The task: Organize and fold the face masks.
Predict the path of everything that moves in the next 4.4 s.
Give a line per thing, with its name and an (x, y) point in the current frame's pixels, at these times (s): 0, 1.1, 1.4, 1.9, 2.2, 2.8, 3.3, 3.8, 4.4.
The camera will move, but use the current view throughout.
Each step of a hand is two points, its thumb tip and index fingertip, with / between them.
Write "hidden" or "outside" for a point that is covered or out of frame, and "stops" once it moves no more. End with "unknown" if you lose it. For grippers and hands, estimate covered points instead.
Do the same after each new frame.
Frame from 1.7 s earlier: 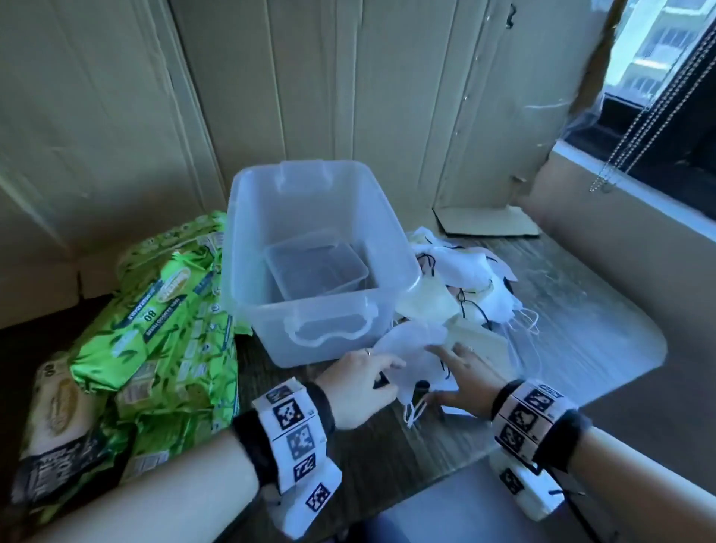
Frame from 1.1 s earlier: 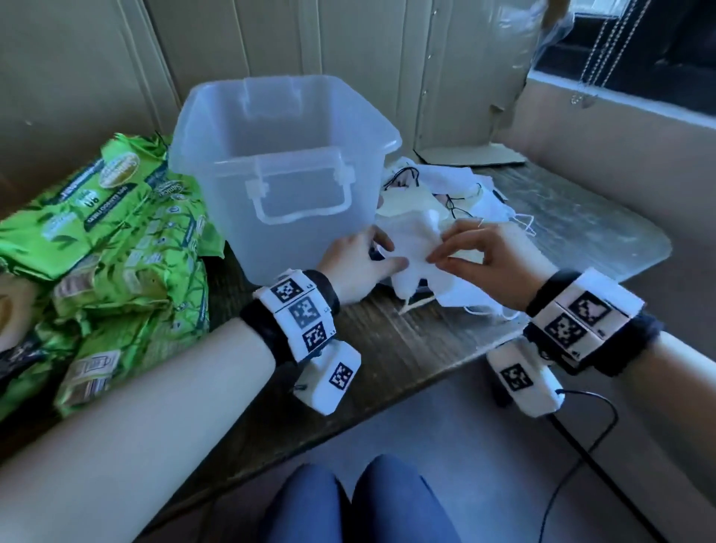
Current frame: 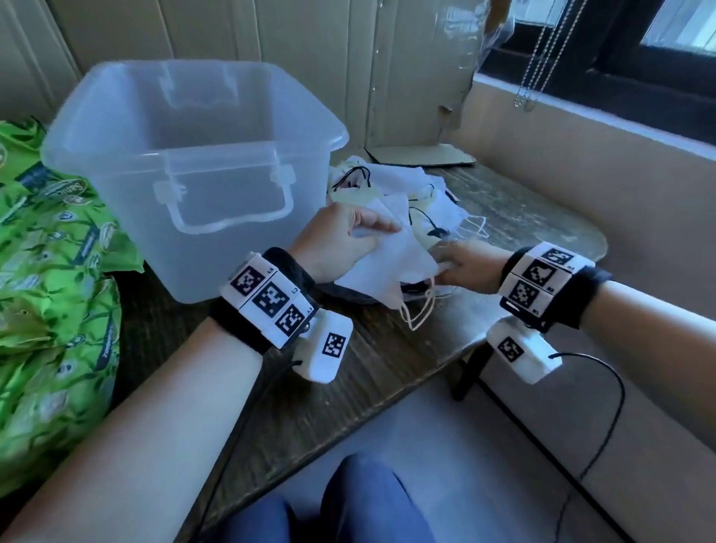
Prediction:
stack of folded face masks: (383, 255) (359, 218) (366, 233) (369, 220) (371, 207) (344, 215) (361, 219) (353, 225) (361, 249)
beige mask with black loops: hidden (405, 256) (404, 258) (391, 246) (379, 215) hidden hidden hidden hidden
white face mask: hidden (461, 169) (409, 201) (421, 186) (504, 125) (353, 202) (370, 216) (356, 222) hidden
left hand: (378, 236)/(399, 225) (352, 120)/(386, 182) (398, 159)/(391, 212) (386, 216)/(405, 163) (353, 203)/(381, 179) (334, 199)/(349, 177) (337, 178)/(359, 194) (346, 216)/(349, 163) (372, 236)/(376, 217)
right hand: (424, 281)/(411, 262) (458, 203)/(438, 204) (417, 188)/(415, 202) (441, 167)/(448, 190) (526, 138)/(503, 142) (373, 192)/(366, 135) (389, 195)/(394, 152) (380, 204)/(402, 197) (366, 198)/(400, 115)

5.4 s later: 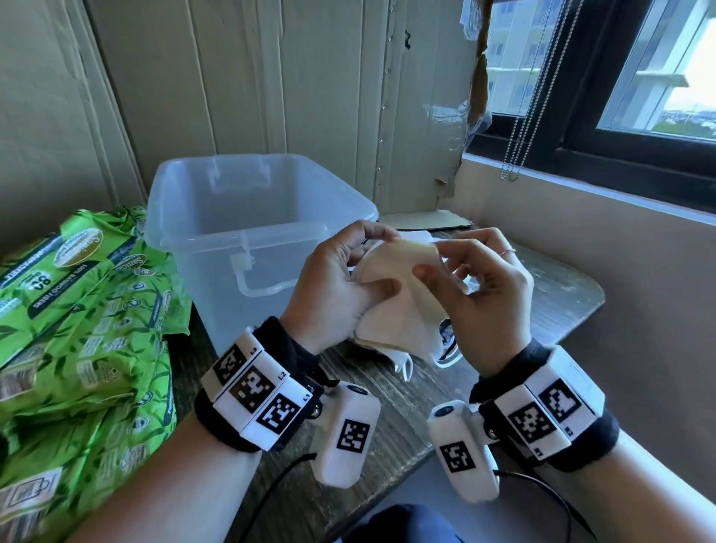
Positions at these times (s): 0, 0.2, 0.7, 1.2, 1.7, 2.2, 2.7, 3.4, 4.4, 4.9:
stack of folded face masks: (401, 300) (400, 308) (404, 296) (410, 266) (397, 290) (387, 280) (378, 295) (374, 300) (387, 304) (393, 294)
pale pink face mask: hidden hidden hidden hidden hidden hidden hidden hidden (392, 255) (411, 255)
left hand: (404, 286)/(404, 243) (408, 286)/(412, 257) (400, 279)/(419, 238) (398, 241)/(379, 202) (382, 290)/(404, 271) (373, 282)/(389, 267) (361, 285)/(380, 268) (361, 285)/(380, 271) (382, 270)/(389, 289) (387, 283)/(386, 285)
right hand: (415, 265)/(426, 253) (401, 278)/(413, 265) (401, 266)/(402, 265) (409, 271)/(419, 240) (413, 323)/(422, 272) (417, 346)/(415, 325) (418, 335)/(416, 275) (423, 294)/(418, 282) (408, 265)/(393, 280) (419, 273)/(403, 220)

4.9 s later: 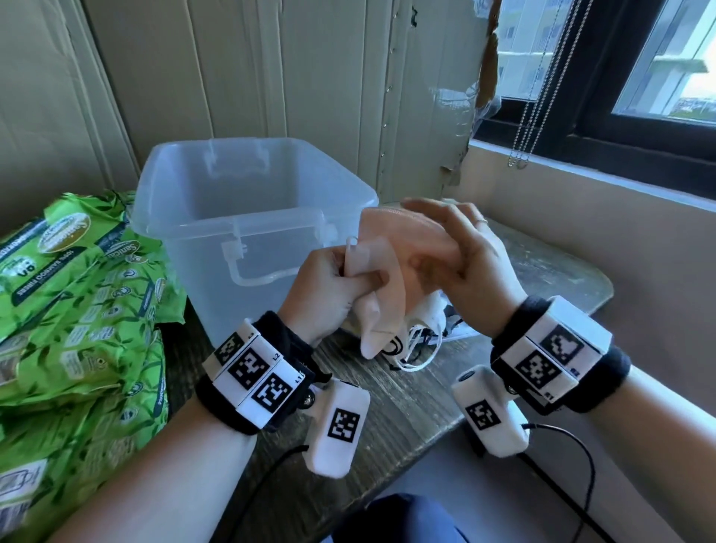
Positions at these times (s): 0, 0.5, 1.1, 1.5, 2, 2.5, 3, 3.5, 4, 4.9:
stack of folded face masks: (392, 286) (393, 296) (371, 279) (375, 275) (408, 312) (400, 305) (389, 318) (415, 315) (399, 301) (399, 306)
pale pink face mask: (412, 244) (404, 234) (373, 222) (387, 234) (415, 289) (401, 276) (441, 245) (415, 312) (400, 298) hidden
left hand: (386, 274)/(385, 276) (401, 279)/(404, 249) (390, 259)/(382, 260) (357, 231)/(382, 245) (406, 277)/(409, 281) (400, 283)/(367, 241) (391, 273)/(392, 266) (417, 299)/(415, 287) (398, 282)/(401, 246) (409, 283)/(406, 244)
right hand: (420, 263)/(404, 207) (391, 268)/(397, 264) (454, 206)/(459, 196) (421, 290)/(431, 277) (404, 258)/(417, 224) (415, 269)/(425, 258) (457, 234)/(465, 217) (408, 284)/(421, 212) (419, 267)/(442, 263) (402, 275)/(419, 267)

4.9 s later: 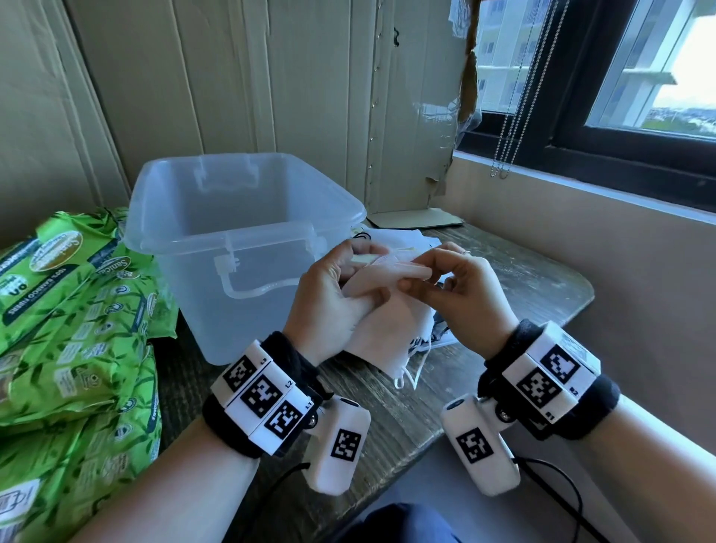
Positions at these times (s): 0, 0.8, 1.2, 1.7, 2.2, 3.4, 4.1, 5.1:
stack of folded face masks: (388, 313) (414, 265) (400, 276) (380, 305) (369, 308) (369, 283) (382, 297) (373, 287)
white face mask: hidden hidden hidden hidden hidden (363, 261) (377, 272) (385, 285)
left hand: (398, 292)/(393, 254) (380, 259)/(368, 238) (383, 282)/(356, 233) (367, 293)/(385, 275) (361, 291)/(378, 277) (358, 266)/(372, 274) (389, 280)/(389, 266) (366, 280)/(348, 225)
right hand: (391, 284)/(407, 276) (442, 250)/(434, 253) (413, 301)/(427, 258) (425, 288)/(425, 273) (413, 340)/(397, 306) (382, 270)/(373, 240) (379, 273)/(407, 265) (402, 243)/(398, 231)

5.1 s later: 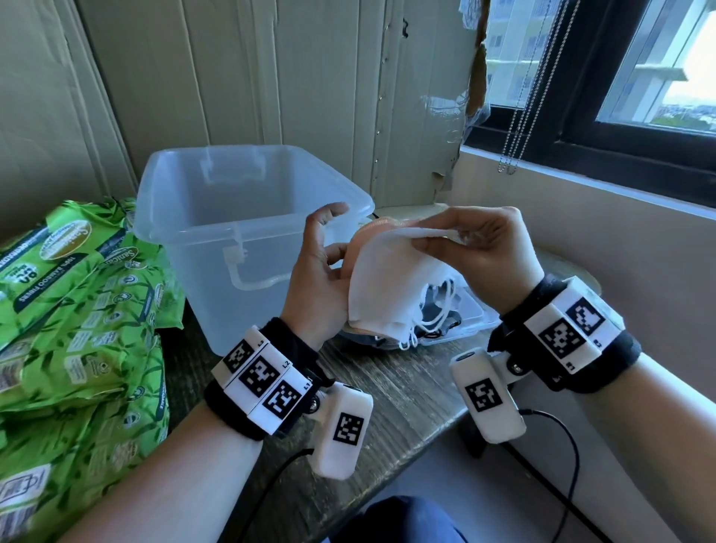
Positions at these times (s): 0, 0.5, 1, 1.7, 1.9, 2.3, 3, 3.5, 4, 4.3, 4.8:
stack of folded face masks: (380, 280) (371, 281) (376, 275) (388, 303) (391, 306) (401, 307) (391, 296) (397, 313) (404, 318) (422, 333) (421, 330)
white face mask: (394, 278) (396, 301) (474, 210) hidden hidden hidden hidden hidden hidden hidden hidden
peach mask with black loops: hidden hidden hidden (390, 303) (397, 303) (410, 304) (474, 230) (402, 310) (415, 313) (428, 336) (423, 330)
left hand: (374, 273)/(357, 217) (386, 274)/(371, 247) (377, 260)/(381, 258) (381, 267)/(384, 266) (386, 273)/(392, 262) (390, 298)/(404, 266) (375, 286)/(395, 249) (400, 300)/(410, 270) (399, 301)/(411, 272) (424, 323)/(428, 287) (419, 316)/(427, 276)
right hand: (412, 236)/(408, 224) (403, 279)/(402, 270) (485, 197)/(492, 195) (395, 273)/(393, 252) (403, 282)/(410, 251) (417, 270)/(430, 256) (487, 207)/(513, 216) (411, 297)/(405, 266) (433, 295)/(440, 291) (434, 310)/(431, 262) (428, 305)/(441, 282)

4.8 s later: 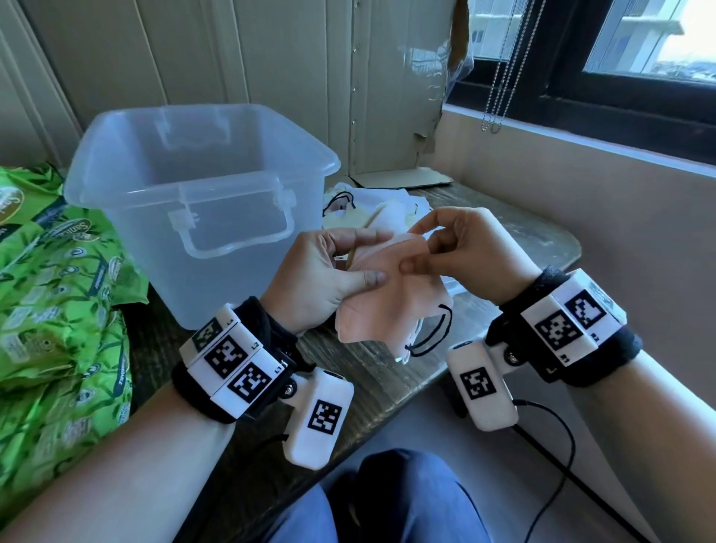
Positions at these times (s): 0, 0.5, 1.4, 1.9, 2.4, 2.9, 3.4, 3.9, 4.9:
stack of folded face masks: (389, 293) (359, 265) (378, 271) (385, 258) (362, 254) (368, 275) (360, 272) (365, 267) (357, 305)
peach mask with black loops: (392, 293) (441, 199) hidden hidden hidden hidden hidden hidden hidden
tan and yellow face masks: hidden hidden hidden hidden hidden hidden hidden (391, 171) (356, 262)
left hand: (387, 279)/(393, 236) (359, 228)/(367, 234) (378, 253)/(383, 229) (374, 254)/(368, 193) (354, 252)/(352, 241) (355, 262)/(365, 250) (345, 261)/(355, 250) (350, 259)/(360, 241) (360, 264)/(380, 235)
right hand: (397, 268)/(410, 243) (466, 179)/(484, 192) (391, 230)/(392, 219) (386, 258)/(391, 231) (419, 286)/(414, 253) (416, 252)/(411, 216) (368, 242)/(364, 228) (406, 170)/(428, 186) (344, 257)/(356, 226)

